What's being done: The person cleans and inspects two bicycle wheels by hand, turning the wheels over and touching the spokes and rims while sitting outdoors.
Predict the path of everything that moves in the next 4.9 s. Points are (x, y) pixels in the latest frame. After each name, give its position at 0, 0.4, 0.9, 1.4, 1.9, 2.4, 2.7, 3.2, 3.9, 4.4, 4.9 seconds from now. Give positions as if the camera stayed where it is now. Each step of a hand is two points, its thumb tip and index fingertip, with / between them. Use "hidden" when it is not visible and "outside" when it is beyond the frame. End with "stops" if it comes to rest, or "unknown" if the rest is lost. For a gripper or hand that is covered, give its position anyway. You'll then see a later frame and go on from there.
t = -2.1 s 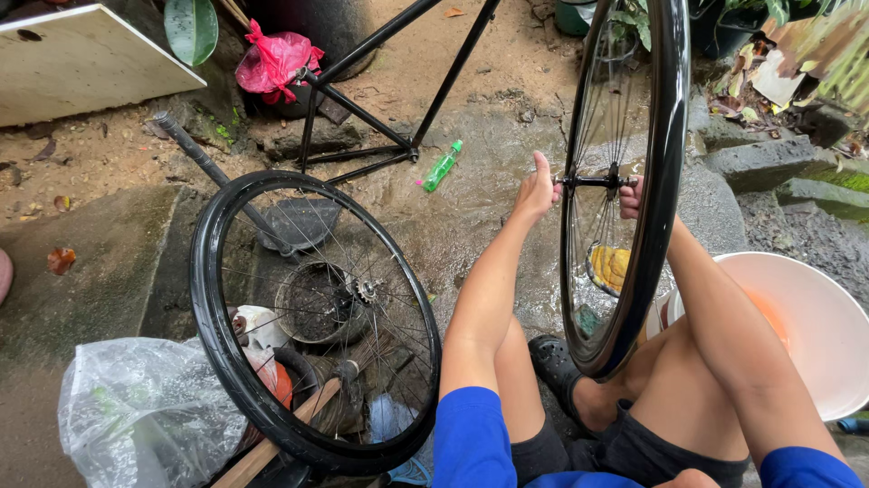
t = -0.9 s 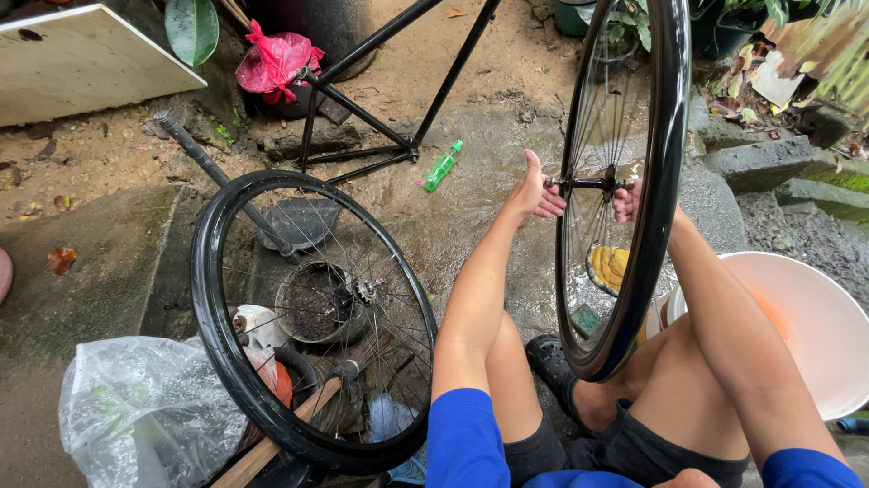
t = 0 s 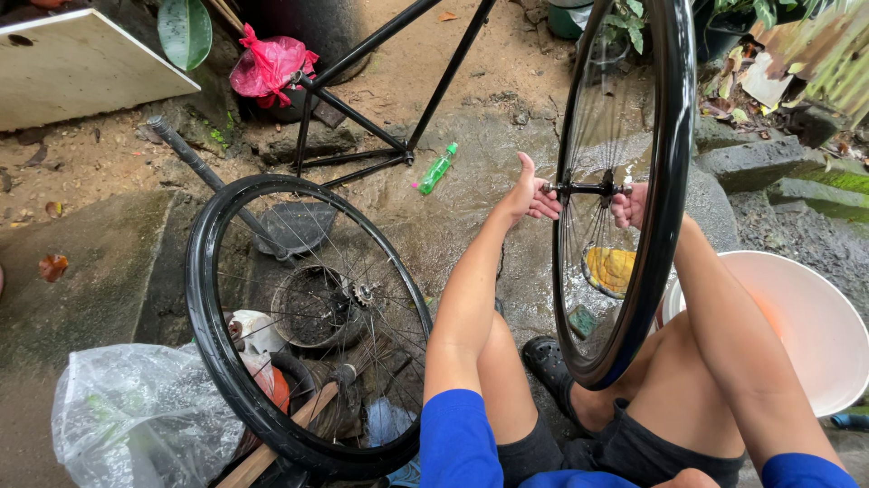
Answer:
black front bicycle wheel: (592, 188) (592, 187) (593, 188) (594, 185) (603, 176) (595, 180) (608, 169) (603, 171) (609, 165) stops
left hand: (518, 155)/(550, 198) (519, 157)/(549, 198) (532, 157)/(554, 198) (554, 168)/(552, 194) (560, 162)/(558, 179) (552, 163)/(551, 184) (565, 161)/(563, 165) (560, 159)/(558, 169) (567, 153)/(570, 169) (564, 164)/(565, 160) (567, 165)/(576, 158)
right hand: (630, 183)/(624, 198) (628, 176)/(625, 195) (655, 154)/(631, 196) (626, 170)/(632, 190) (640, 162)/(630, 185) (623, 168)/(629, 187) (653, 156)/(638, 175) (643, 155)/(635, 183) (650, 149)/(640, 173) (644, 164)/(639, 163) (638, 173)/(646, 161)

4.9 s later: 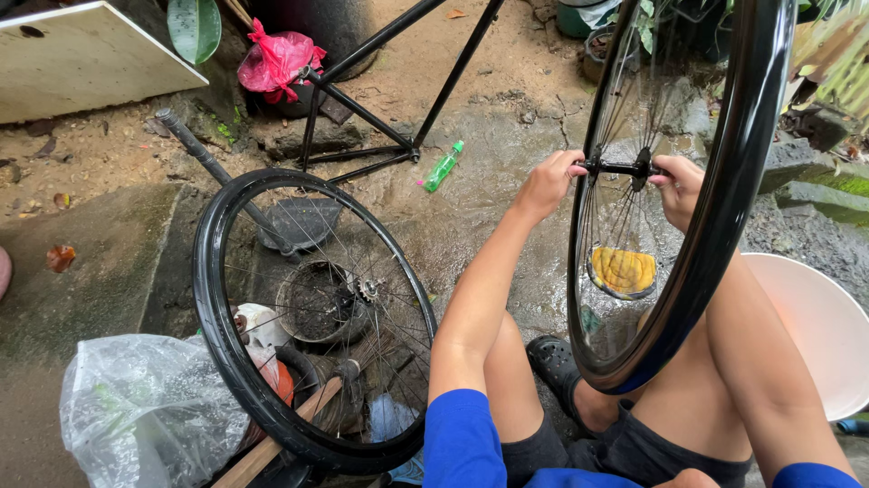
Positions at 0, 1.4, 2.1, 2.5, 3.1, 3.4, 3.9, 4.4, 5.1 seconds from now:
black front bicycle wheel: (622, 168) (617, 182) (617, 189) (617, 187) (614, 186) stops
left hand: (577, 164)/(586, 157) (579, 164)/(573, 190) (571, 170)/(569, 205) (571, 167)/(563, 192) (568, 163)/(570, 195) (568, 158)/(567, 200) (558, 154)/(564, 202) (560, 158)/(560, 202) (551, 148)/(557, 165)
right hand: (649, 173)/(657, 161) (662, 169)/(649, 187) (662, 173)/(663, 201) (663, 171)/(667, 200) (661, 170)/(658, 196) (665, 166)/(661, 188) (667, 160)/(653, 191) (656, 162)/(652, 188) (650, 169)/(647, 186)

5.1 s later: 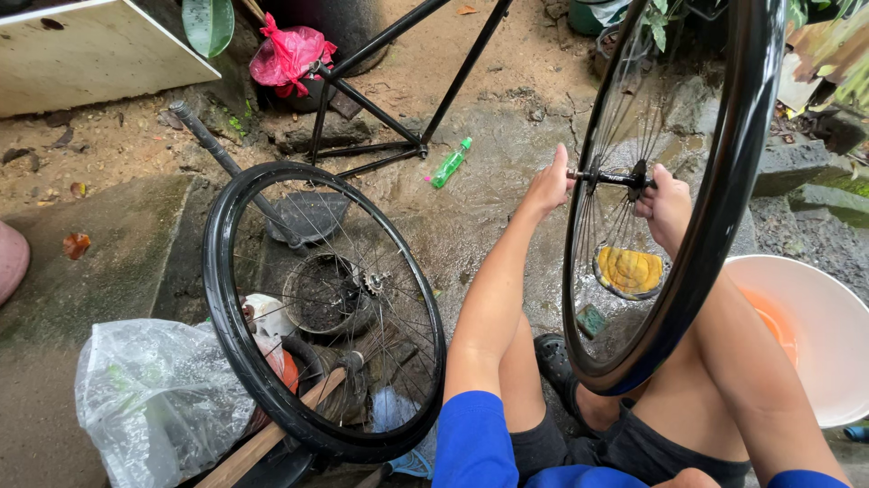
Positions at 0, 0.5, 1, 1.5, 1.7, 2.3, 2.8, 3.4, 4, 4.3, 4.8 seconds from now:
left hand: (559, 145)/(565, 163) (574, 150)/(569, 192) (590, 200)/(574, 208) (581, 208)/(577, 205) (582, 183)/(572, 204) (577, 155)/(573, 176) (577, 156)/(572, 179) (577, 160)/(571, 185) (576, 158)/(570, 195) (571, 160)/(567, 185) (569, 161)/(565, 181)
right hand: (658, 167)/(655, 184) (661, 163)/(656, 178) (663, 162)/(660, 185) (660, 166)/(655, 184) (657, 169)/(655, 182) (661, 167)/(663, 190) (660, 171)/(657, 187) (659, 167)/(658, 186) (656, 168)/(653, 189) (652, 171)/(636, 194) (635, 178)/(645, 198)

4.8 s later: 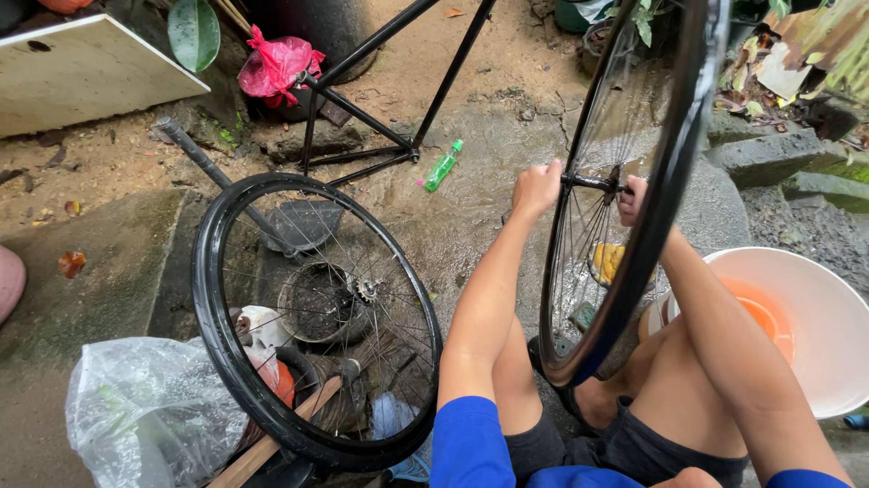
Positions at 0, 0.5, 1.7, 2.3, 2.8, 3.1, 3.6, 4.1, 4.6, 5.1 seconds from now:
left hand: (555, 159)/(553, 180) (555, 161)/(552, 181) (550, 169)/(547, 189) (548, 168)/(545, 191) (551, 170)/(545, 195) (550, 171)/(543, 200) (561, 170)/(548, 180) (566, 172)/(554, 186) (564, 172)/(556, 183) (555, 173)/(548, 184)
right hand: (623, 173)/(633, 193) (632, 173)/(635, 190) (627, 172)/(615, 188) (625, 183)/(616, 188) (620, 179)/(616, 190) (618, 182)/(613, 192) (620, 174)/(615, 193) (627, 169)/(619, 185) (622, 168)/(621, 189) (614, 175)/(617, 191)

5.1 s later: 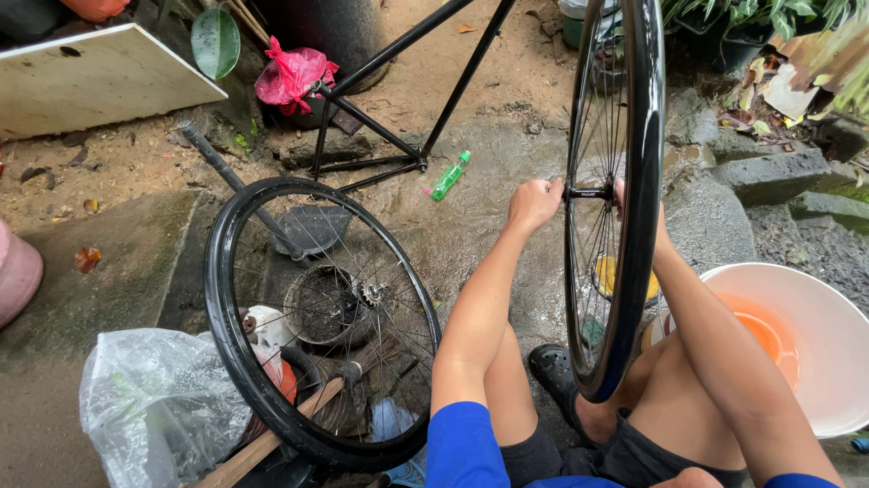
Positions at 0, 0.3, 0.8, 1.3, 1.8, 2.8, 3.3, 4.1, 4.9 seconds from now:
black front bicycle wheel: (593, 192) (589, 194) (589, 193) (589, 194) (591, 198) (598, 214) (598, 209) (594, 201) (592, 200)
left hand: (560, 180)/(553, 191) (556, 180)/(547, 199) (557, 182)/(548, 197) (558, 183)/(550, 196) (555, 180)/(546, 202) (553, 194)/(559, 215) (557, 189)/(550, 210) (555, 175)/(552, 198) (556, 181)/(549, 203)
right hand: (618, 184)/(621, 200) (613, 186)/(617, 202) (614, 182)/(613, 200) (626, 189)/(619, 199) (627, 189)/(620, 201) (634, 205)/(630, 224) (631, 195)/(620, 213) (626, 195)/(627, 211) (624, 194)/(626, 207)

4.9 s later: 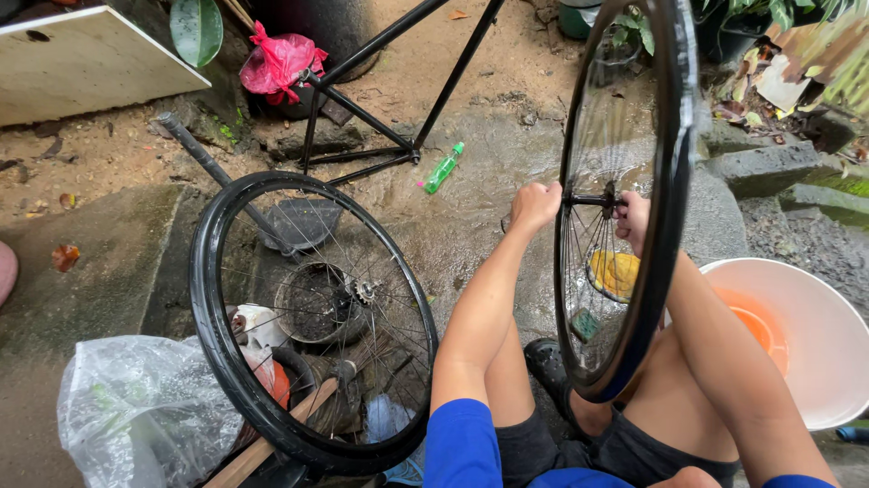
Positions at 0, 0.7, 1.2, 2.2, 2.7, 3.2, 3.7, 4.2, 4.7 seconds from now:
right hand: (624, 194)/(627, 208) (620, 197)/(616, 207) (620, 195)/(619, 203) (627, 180)/(613, 195) (630, 180)/(621, 208) (628, 178)/(614, 212) (627, 178)/(608, 196) (629, 182)/(611, 203) (628, 191)/(621, 198)

